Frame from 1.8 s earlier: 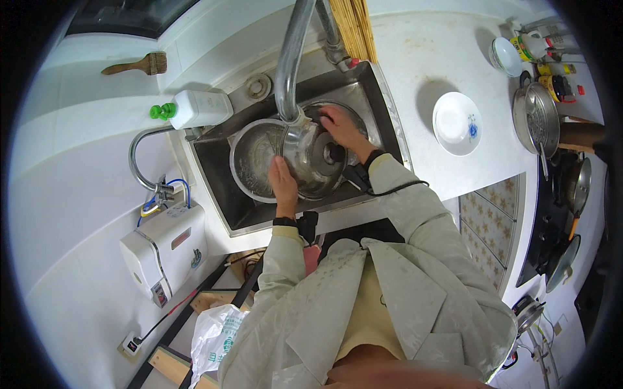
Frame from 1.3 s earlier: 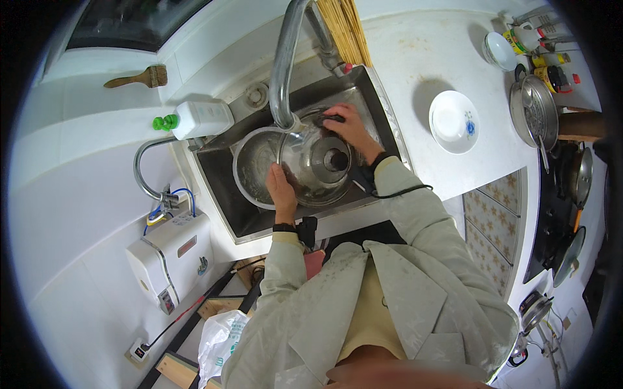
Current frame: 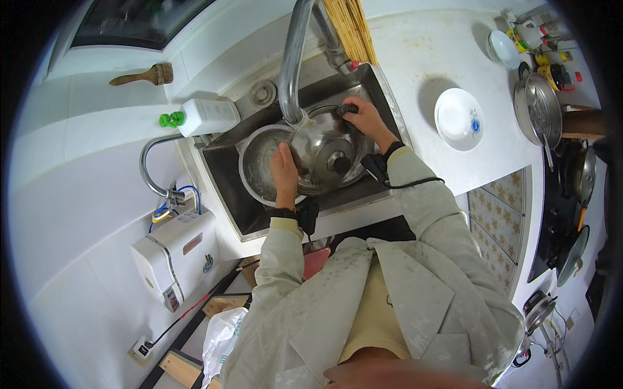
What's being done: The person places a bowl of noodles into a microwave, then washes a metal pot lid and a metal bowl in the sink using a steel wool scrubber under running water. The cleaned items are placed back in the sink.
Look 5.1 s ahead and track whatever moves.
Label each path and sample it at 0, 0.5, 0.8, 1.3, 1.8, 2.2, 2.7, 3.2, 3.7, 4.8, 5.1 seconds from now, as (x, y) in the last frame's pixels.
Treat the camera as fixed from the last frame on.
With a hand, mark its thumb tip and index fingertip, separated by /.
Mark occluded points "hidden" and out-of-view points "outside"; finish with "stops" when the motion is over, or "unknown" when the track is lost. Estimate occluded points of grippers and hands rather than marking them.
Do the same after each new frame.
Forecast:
metal pot lid with black knob: (325, 151) (321, 161) (326, 154) (325, 163) (327, 157) (325, 165) (327, 158) (327, 150) (325, 143) (332, 151) (327, 159)
steel wool scrubber: (349, 109) (302, 134) (338, 110) (312, 127) (321, 115) (304, 139) (318, 116) (340, 107) (353, 104) (342, 110) (305, 133)
left hand: (282, 143)/(294, 155) (294, 131)/(299, 143) (290, 137)/(295, 149) (296, 136)/(300, 147) (290, 136)/(297, 149) (294, 134)/(302, 144) (289, 134)/(299, 148) (277, 145)/(295, 153) (281, 144)/(289, 145) (296, 131)/(302, 145) (297, 128)/(305, 138)
right hand: (344, 116)/(343, 106) (309, 129)/(302, 122) (333, 116)/(331, 105) (318, 131)/(311, 123) (324, 120)/(319, 111) (308, 141)/(301, 133) (320, 121)/(316, 114) (337, 115)/(335, 106) (353, 111)/(352, 103) (341, 115)/(338, 105) (310, 135)/(304, 128)

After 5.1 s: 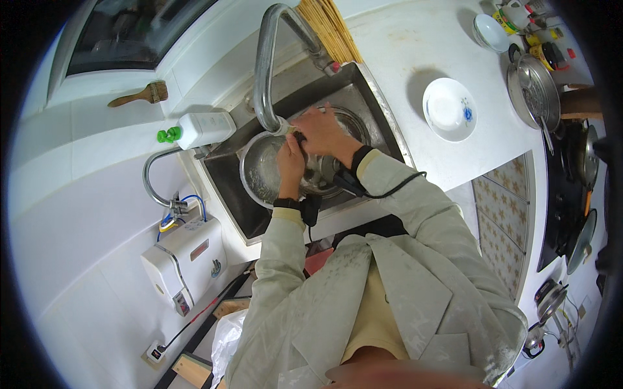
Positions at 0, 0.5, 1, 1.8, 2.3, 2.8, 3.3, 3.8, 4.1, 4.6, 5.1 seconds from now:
metal pot lid with black knob: (321, 160) (325, 155) (322, 152) (321, 162) (314, 150) (317, 159) (313, 147) (316, 161) (316, 151) (314, 142) (313, 161)
steel wool scrubber: (298, 137) (327, 113) (324, 111) (299, 137) (339, 109) (298, 132) (339, 104) (300, 125) (338, 109) (330, 100) (288, 143)
left hand: (289, 133)/(299, 141) (284, 138)/(295, 152) (279, 147)/(295, 156) (290, 137)/(297, 144) (268, 147)/(282, 159) (284, 146)/(293, 155) (269, 149)/(283, 157) (279, 147)/(289, 159) (275, 155)/(288, 157) (277, 148)/(285, 153) (279, 138)/(298, 143)
right hand: (303, 138)/(297, 132) (327, 119)/(323, 109) (322, 118)/(320, 107) (304, 137)/(298, 128) (335, 115)/(332, 107) (307, 133)/(301, 124) (333, 114)/(329, 107) (304, 130)/(297, 120) (332, 115)/(331, 109) (326, 108)/(321, 98) (291, 146)/(284, 136)

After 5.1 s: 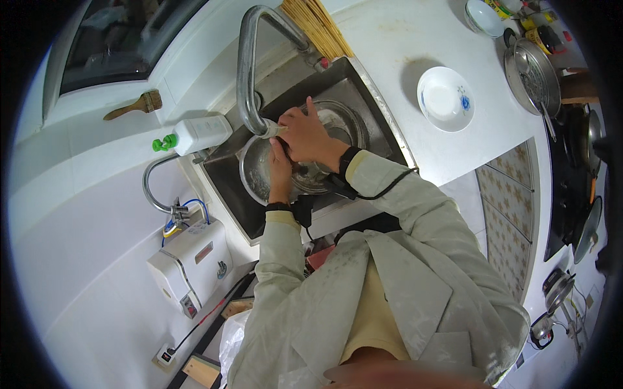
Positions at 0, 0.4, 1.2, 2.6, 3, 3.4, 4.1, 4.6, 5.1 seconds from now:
metal pot lid with black knob: (310, 159) (314, 152) (315, 163) (302, 138) (303, 149) (299, 129) (296, 147) (311, 150) (321, 144)
steel wool scrubber: (283, 143) (317, 109) (289, 141) (343, 101) (301, 117) (296, 160) (309, 158) (342, 137) (362, 126)
left hand: (274, 139)/(294, 142) (276, 151)/(288, 162) (284, 147)/(293, 157) (257, 141)/(267, 150) (272, 140)/(285, 145) (261, 150)/(275, 151) (260, 167)/(271, 157) (276, 157)/(285, 158) (303, 162)/(305, 159)
right hand: (286, 145)/(279, 136) (316, 115)/(312, 105) (297, 137)/(285, 132) (340, 109)/(335, 102) (296, 131)/(287, 105) (304, 188)/(283, 176) (324, 168)/(310, 165) (357, 129)/(346, 113) (372, 116)/(355, 107)

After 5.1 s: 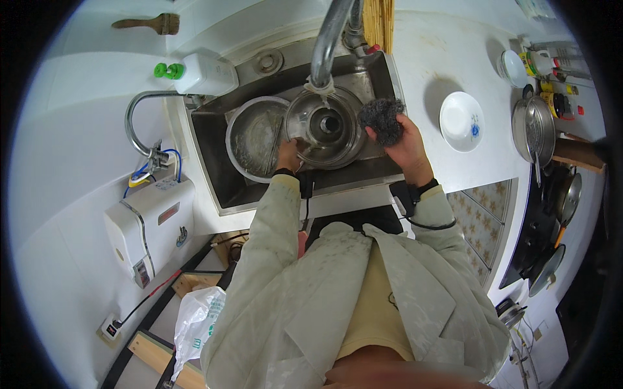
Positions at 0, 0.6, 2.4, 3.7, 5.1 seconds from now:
steel wool scrubber: (382, 120) (245, 93) (360, 151) (339, 117) (323, 139)
left hand: (295, 139)/(297, 137) (167, 101)/(160, 86) (304, 138)/(301, 135) (324, 119)/(332, 123) (269, 128)/(282, 122)
right hand: (396, 113)/(380, 100) (254, 78)/(242, 71) (371, 140)/(356, 136) (341, 124)/(337, 108) (326, 152)/(322, 129)

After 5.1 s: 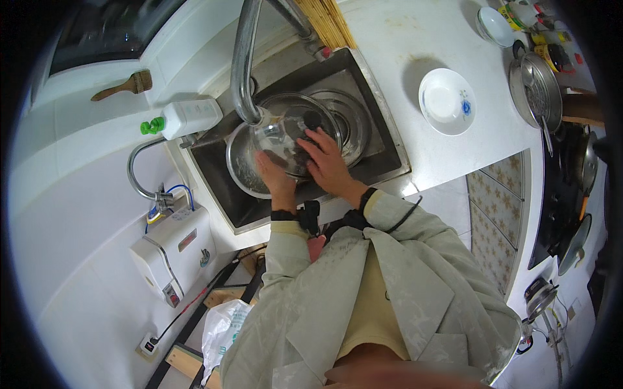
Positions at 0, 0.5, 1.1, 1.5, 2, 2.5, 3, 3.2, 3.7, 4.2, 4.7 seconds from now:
metal pot lid with black knob: (296, 134) (300, 138) (292, 127) (296, 137) (291, 132) (293, 138) (312, 160) (307, 163) (307, 153) (297, 141) (291, 142)
steel wool scrubber: (305, 153) (285, 143) (290, 157) (325, 130) (323, 137) (321, 130) (323, 118) (293, 130) (302, 104) (346, 126) (342, 130)
left hand: (255, 152)/(267, 142) (258, 154)/(270, 145) (251, 158)/(264, 145) (254, 161)/(265, 148) (248, 155)/(259, 146) (253, 155)/(265, 153) (266, 158)/(277, 169) (270, 150)/(283, 159) (262, 150)/(279, 156) (246, 150)/(263, 144) (239, 157)/(254, 145)
right hand: (311, 164)/(301, 143) (295, 160)/(282, 152) (301, 175)/(288, 169) (331, 139)/(320, 121) (324, 146)/(313, 126) (318, 133)/(312, 120) (319, 127)/(316, 102) (293, 139)/(280, 115) (305, 113)/(298, 97) (343, 115)/(337, 104) (338, 124)/(334, 113)

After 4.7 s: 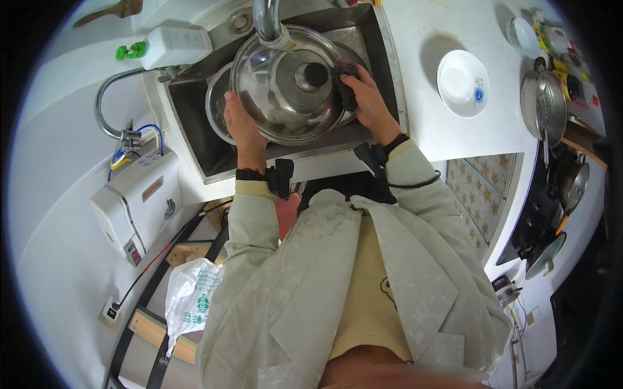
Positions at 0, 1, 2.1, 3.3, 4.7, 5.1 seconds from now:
metal pot lid with black knob: (289, 85) (316, 89) (310, 86) (294, 88) (300, 89) (313, 89)
steel wool scrubber: (346, 84) (360, 91) (328, 123) (351, 8) (330, 93) (359, 90)
left hand: (226, 93)/(246, 82) (266, 99)/(277, 90) (262, 97)/(277, 88) (255, 85)/(267, 87) (262, 83)/(275, 80) (280, 103)/(282, 101)
right hand: (343, 76)/(340, 65) (350, 99)/(359, 78) (334, 133)/(331, 106) (350, 19)/outside (332, 106)/(335, 84) (353, 98)/(361, 81)

